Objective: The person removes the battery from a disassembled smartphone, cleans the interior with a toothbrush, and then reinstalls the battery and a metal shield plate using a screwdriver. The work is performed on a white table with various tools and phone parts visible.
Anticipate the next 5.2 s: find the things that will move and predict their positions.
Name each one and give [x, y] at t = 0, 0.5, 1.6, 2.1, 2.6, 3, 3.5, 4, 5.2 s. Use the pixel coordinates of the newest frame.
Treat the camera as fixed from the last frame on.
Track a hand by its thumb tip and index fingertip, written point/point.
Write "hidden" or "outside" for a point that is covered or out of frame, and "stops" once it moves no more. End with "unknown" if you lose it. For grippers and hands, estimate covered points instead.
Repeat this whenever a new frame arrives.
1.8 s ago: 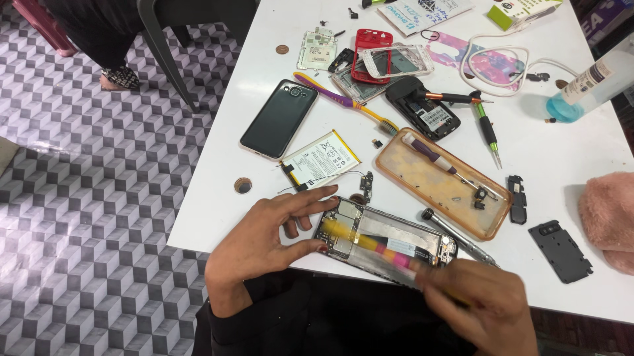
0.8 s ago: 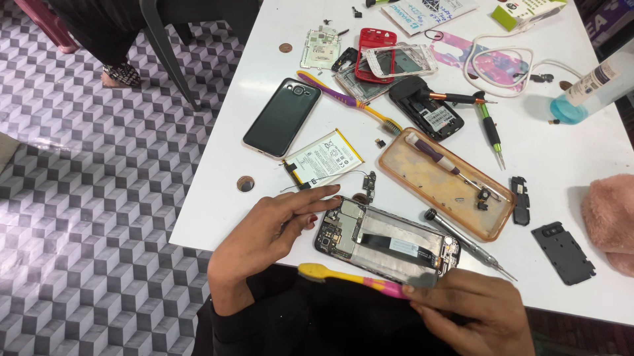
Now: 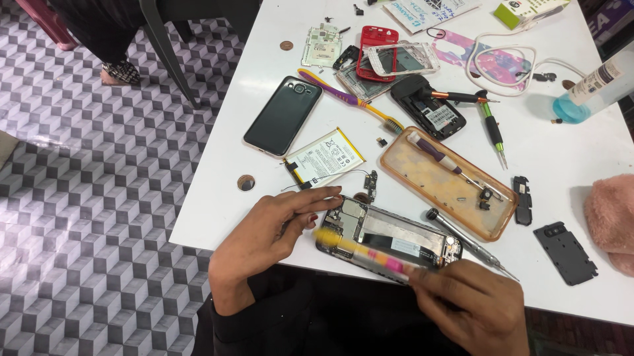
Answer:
yellow and pink toothbrush: [390, 263] [398, 257] [398, 254] [405, 241] [431, 242] [434, 261] [455, 241] [456, 237] [561, 177]
black ribbon flex cable: [402, 245] [402, 245] [402, 245] [402, 245] [402, 245] [402, 245] [402, 245] [402, 245] [469, 248]
left hand: [307, 218]/[335, 186] [310, 215]/[336, 188] [317, 239]/[342, 186] [318, 234]/[338, 184] [318, 233]/[335, 181] [331, 258]/[338, 182] [321, 209]/[321, 183] [326, 211]/[321, 211] [467, 264]/[472, 242]
right hand: [416, 284]/[420, 272] [421, 283]/[420, 266] [420, 273]/[417, 254] [425, 268]/[422, 251] [454, 274]/[450, 258] [469, 278]/[462, 256] [482, 270]/[484, 245] [480, 268]/[481, 245] [569, 229]/[572, 197]

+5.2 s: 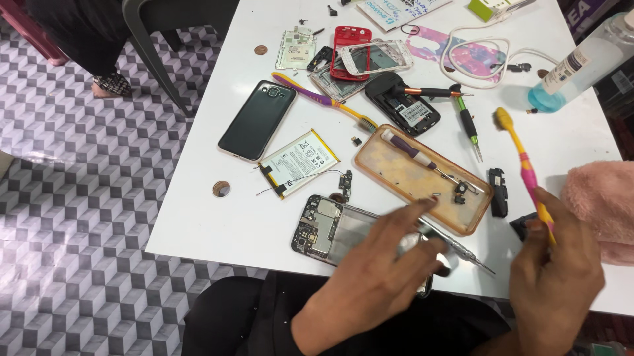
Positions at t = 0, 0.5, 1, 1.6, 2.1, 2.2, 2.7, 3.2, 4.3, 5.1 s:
yellow and pink toothbrush: [528, 176] [498, 180] stops
white phone battery with yellow edges: [299, 162] [299, 162] [299, 162] [302, 164] [294, 168] [289, 167] [255, 163] [200, 142] [385, 248] [376, 248]
opened smartphone chassis: [355, 240] [355, 240] [355, 240] [364, 249] stops
black ribbon flex cable: [436, 252] [482, 294] [473, 276] [467, 272] [465, 271] [464, 270] hidden hidden hidden [489, 286]
left hand: [436, 267]/[439, 245] [468, 345]/[505, 316] outside/[463, 329] [265, 177]/[256, 163] [250, 173]/[247, 170] [246, 171]/[245, 171] [225, 170]/[208, 173] [168, 173]/[144, 176] [365, 212]/[356, 196] [311, 232]/[337, 203]
right hand: [541, 227]/[542, 195] [510, 221]/[519, 198] [471, 274]/[465, 246] [440, 283]/[435, 266] [440, 282]/[437, 261] [439, 282]/[436, 259] [435, 285]/[431, 262] [435, 282]/[427, 260] [402, 295]/[401, 262] [394, 298]/[402, 265]

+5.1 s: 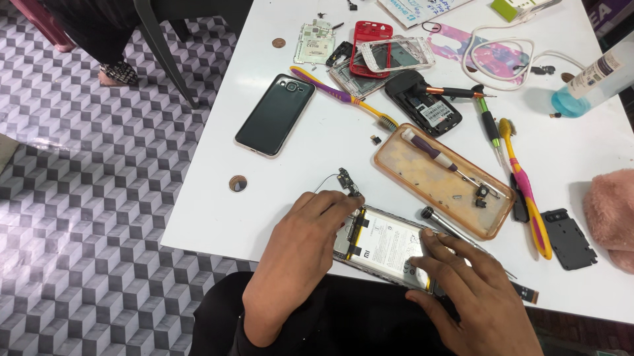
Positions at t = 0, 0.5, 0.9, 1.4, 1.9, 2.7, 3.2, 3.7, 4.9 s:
white phone battery with yellow edges: [392, 247] [391, 246] [392, 246] [393, 247] [391, 247] [391, 242] [400, 249] [395, 246] [375, 256]
opened smartphone chassis: [383, 245] [382, 244] [383, 244] [383, 244] [382, 245] [384, 242] [391, 248] [386, 245] [370, 258]
left hand: [331, 229]/[358, 200] [327, 231]/[355, 202] [332, 227]/[351, 213] [334, 229]/[350, 221] [334, 232]/[351, 219] [356, 241]/[361, 219] [355, 225]/[356, 215] [356, 226]/[356, 219] [359, 237]/[356, 223]
right hand: [410, 298]/[419, 265] [410, 297]/[414, 266] [407, 295]/[416, 269] [404, 294]/[417, 271] [403, 291]/[416, 263] [402, 281]/[410, 258] [499, 266]/[492, 243] [419, 283]/[425, 255] [367, 279]/[377, 231]

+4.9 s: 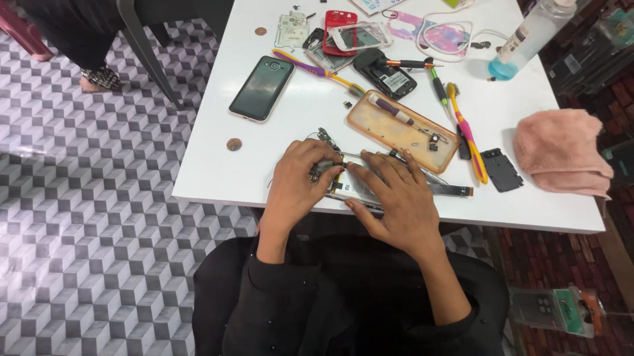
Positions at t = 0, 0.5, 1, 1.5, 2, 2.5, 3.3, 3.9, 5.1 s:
white phone battery with yellow edges: [353, 184] [346, 186] [346, 181] [350, 177] [358, 185] [367, 182] [365, 184] [363, 184] [355, 183]
left hand: [339, 170]/[336, 160] [333, 171]/[333, 163] [327, 167]/[331, 159] [324, 172]/[331, 158] [331, 181]/[327, 161] [329, 185]/[328, 163] [327, 181]/[325, 165] [329, 184]/[324, 167] [328, 184]/[322, 160]
right hand: [348, 202]/[353, 164] [344, 203]/[351, 167] [343, 202]/[349, 166] [355, 199]/[351, 162] [345, 175]/[335, 156] [350, 171]/[340, 161] [351, 166]/[339, 159] [348, 167]/[338, 159] [358, 172]/[337, 162]

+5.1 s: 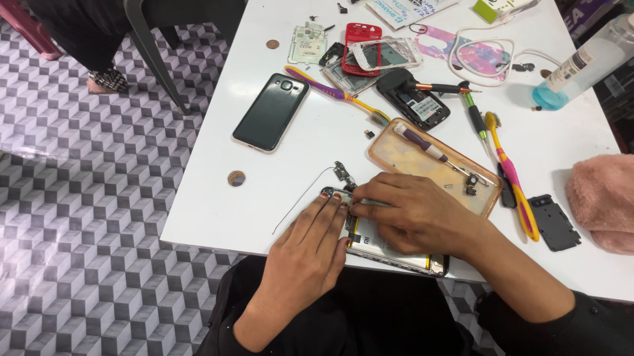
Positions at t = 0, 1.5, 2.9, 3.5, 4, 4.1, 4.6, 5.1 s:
black ribbon flex cable: [469, 257] [469, 257] [469, 257] [469, 257] [469, 257] [469, 257] [452, 256] [467, 254]
left hand: [344, 237]/[338, 208] [343, 240]/[340, 208] [335, 241]/[340, 208] [345, 250]/[348, 226] [344, 258]/[347, 238] [343, 258]/[345, 241] [342, 256]/[336, 246] [343, 257]/[337, 248]
right hand: [380, 222]/[355, 211] [374, 218]/[358, 210] [428, 175]/[410, 175] [514, 229]/[503, 214] [479, 222]/[479, 203] [471, 230]/[468, 212] [444, 266]/[435, 240] [491, 260]/[471, 232]

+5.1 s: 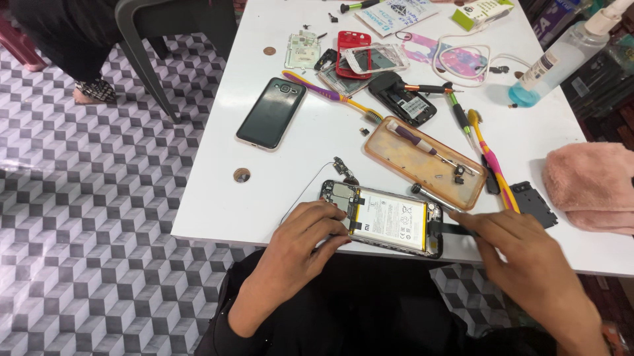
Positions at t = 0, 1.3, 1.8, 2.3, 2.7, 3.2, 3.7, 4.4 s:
opened smartphone chassis: [380, 219] [367, 218] [362, 218] [356, 212] [383, 209] stops
black ribbon flex cable: [458, 229] [361, 219] [379, 219] [398, 220] [413, 220] [412, 217] [412, 222] [416, 223]
left hand: [347, 241]/[341, 233] [348, 238]/[345, 213] [348, 235]/[342, 213] [346, 233]/[338, 214] [334, 228]/[337, 211] stops
right hand: [478, 239]/[460, 214] [370, 220]/[356, 207] [370, 223]/[358, 206] [365, 231]/[356, 208] [340, 249]/[355, 206] [362, 222]/[357, 201] [351, 247]/[354, 204] [359, 256]/[352, 207]

